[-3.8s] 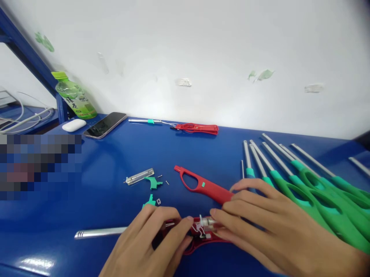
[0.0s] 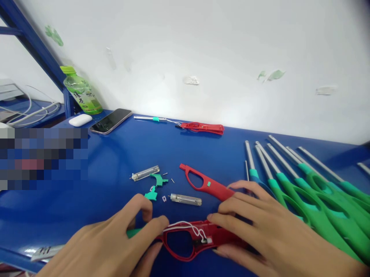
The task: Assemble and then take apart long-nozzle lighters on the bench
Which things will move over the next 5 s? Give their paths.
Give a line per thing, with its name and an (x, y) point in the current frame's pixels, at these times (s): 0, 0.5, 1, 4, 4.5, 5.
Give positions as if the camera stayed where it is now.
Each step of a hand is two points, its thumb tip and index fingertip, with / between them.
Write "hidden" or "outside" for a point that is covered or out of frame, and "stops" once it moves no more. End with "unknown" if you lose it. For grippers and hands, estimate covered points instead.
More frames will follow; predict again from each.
red lighter shell half, inner tray: (205, 235) (208, 234) (206, 232) (216, 167) stops
red lighter shell half with green switch: (210, 185) (210, 185) (210, 185) (209, 201) (210, 193) (211, 191)
metal nozzle with green collar and wires: hidden hidden (105, 173) (130, 123) stops
right hand: (216, 241)/(215, 229) (215, 243)/(217, 231) (217, 232)/(220, 221) (221, 205)/(225, 195) (228, 196)/(224, 186) (232, 198)/(235, 188)

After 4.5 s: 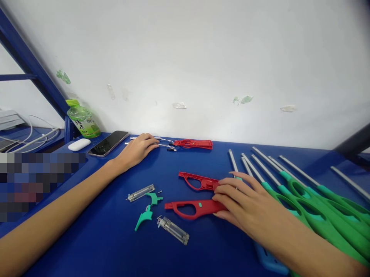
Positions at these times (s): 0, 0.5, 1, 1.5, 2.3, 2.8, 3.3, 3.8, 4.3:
red lighter shell half, inner tray: (205, 182) (205, 182) (205, 182) (207, 183) (202, 161) (198, 156) (195, 158) (191, 149) (192, 147)
red lighter shell half with green switch: (201, 207) (202, 206) (201, 200) (208, 181) (203, 160) (198, 155) (196, 156) (192, 147) (193, 145)
metal nozzle with green collar and wires: (128, 143) (128, 143) (128, 143) (128, 143) (129, 142) (128, 143) (129, 140) (131, 138) (132, 137)
right hand: (216, 208)/(215, 200) (220, 210)/(223, 200) (216, 212)/(218, 201) (223, 193)/(222, 185) (214, 166)/(211, 162) (209, 160)/(209, 157) (203, 161)/(201, 156) (198, 156)/(196, 148) (198, 154)/(196, 146)

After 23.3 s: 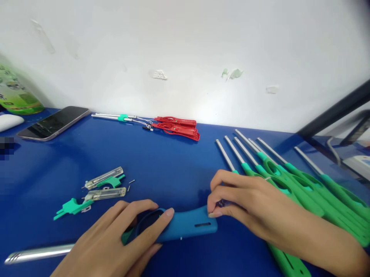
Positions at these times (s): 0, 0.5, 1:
right hand: (216, 206)/(211, 218) (213, 201)/(210, 213) (208, 196)/(208, 208)

